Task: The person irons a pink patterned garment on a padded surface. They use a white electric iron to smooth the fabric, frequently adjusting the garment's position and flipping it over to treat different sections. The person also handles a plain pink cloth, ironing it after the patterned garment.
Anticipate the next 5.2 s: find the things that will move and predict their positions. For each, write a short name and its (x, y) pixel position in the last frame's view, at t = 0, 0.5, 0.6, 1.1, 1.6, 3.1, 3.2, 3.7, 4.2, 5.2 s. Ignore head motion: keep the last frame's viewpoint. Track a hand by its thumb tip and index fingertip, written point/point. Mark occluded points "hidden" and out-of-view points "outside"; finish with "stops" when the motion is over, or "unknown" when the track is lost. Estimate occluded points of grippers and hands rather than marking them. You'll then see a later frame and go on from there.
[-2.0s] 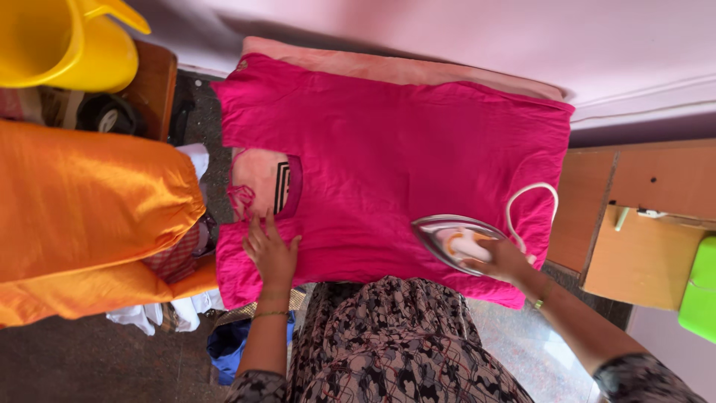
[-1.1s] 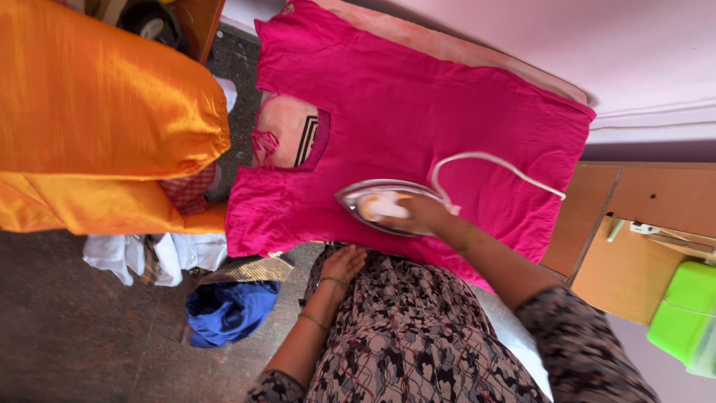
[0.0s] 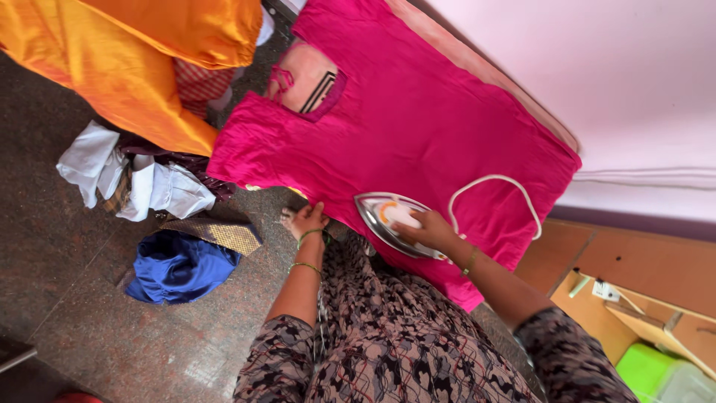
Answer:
white electric iron: (399, 223) (320, 168) (321, 169) (399, 220) (346, 194) (399, 197) (434, 215) (444, 213) (399, 141) (472, 251)
bright pink garment: (408, 146) (401, 133) (399, 134) (395, 132) (389, 127) (383, 126) (383, 129) (413, 130) stops
left hand: (322, 203)/(317, 204) (305, 199)/(307, 194) (301, 192)/(301, 190) (282, 175)/(276, 179) (280, 176)/(275, 180) (277, 178)/(272, 182) (274, 176)/(261, 182) (320, 136)/(309, 112) (351, 106)/(343, 104) (412, 180)/(418, 151)
right hand: (396, 228)/(406, 229) (312, 167)/(336, 167) (311, 167)/(336, 169) (395, 221)/(409, 231) (344, 199)/(362, 188) (397, 199)/(409, 200) (432, 214)/(441, 215) (433, 220)/(451, 215) (386, 141)/(408, 149) (465, 247)/(481, 254)

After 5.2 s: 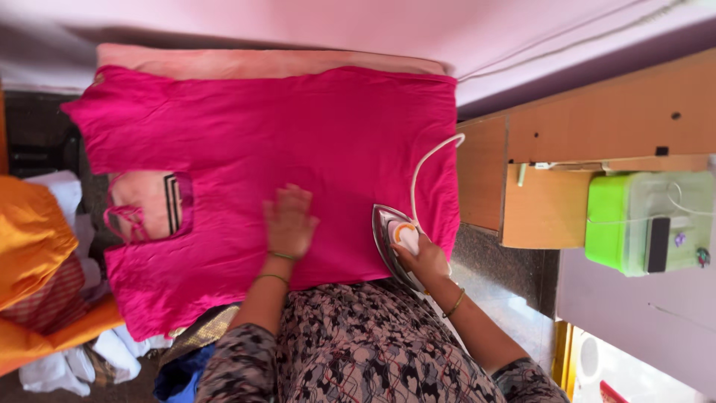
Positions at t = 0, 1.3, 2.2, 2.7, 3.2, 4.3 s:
white electric iron: (401, 245) (421, 205) (454, 137) (462, 248) (419, 179) (409, 105)
left hand: (311, 216)/(297, 188) (333, 220)/(324, 189) (329, 220)/(322, 192) (331, 217)/(323, 188) stops
right hand: (390, 249)/(412, 239) (421, 198)/(423, 210) (466, 108)/(471, 121) (463, 234)/(470, 238) (425, 162)/(432, 171) (405, 94)/(426, 91)

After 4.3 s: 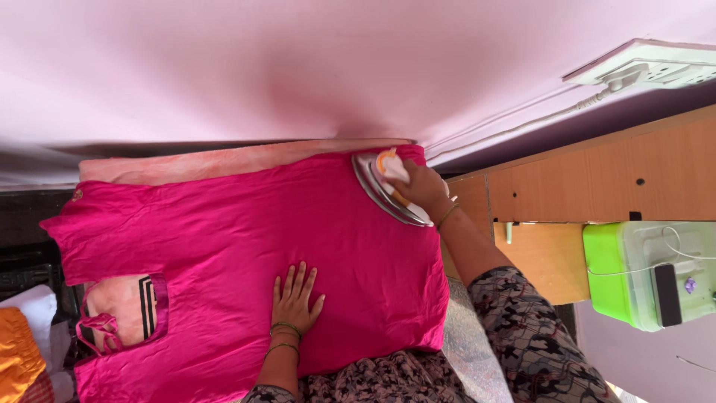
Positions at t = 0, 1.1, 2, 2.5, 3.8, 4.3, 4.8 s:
white electric iron: (390, 187) (357, 167) (384, 195) (420, 222) (369, 284) (465, 325) (540, 283)
right hand: (385, 179)/(405, 172) (348, 167)/(363, 146) (378, 179)/(402, 174) (419, 204)/(434, 208) (366, 280)/(370, 276) (478, 315)/(473, 324) (565, 266)/(564, 276)

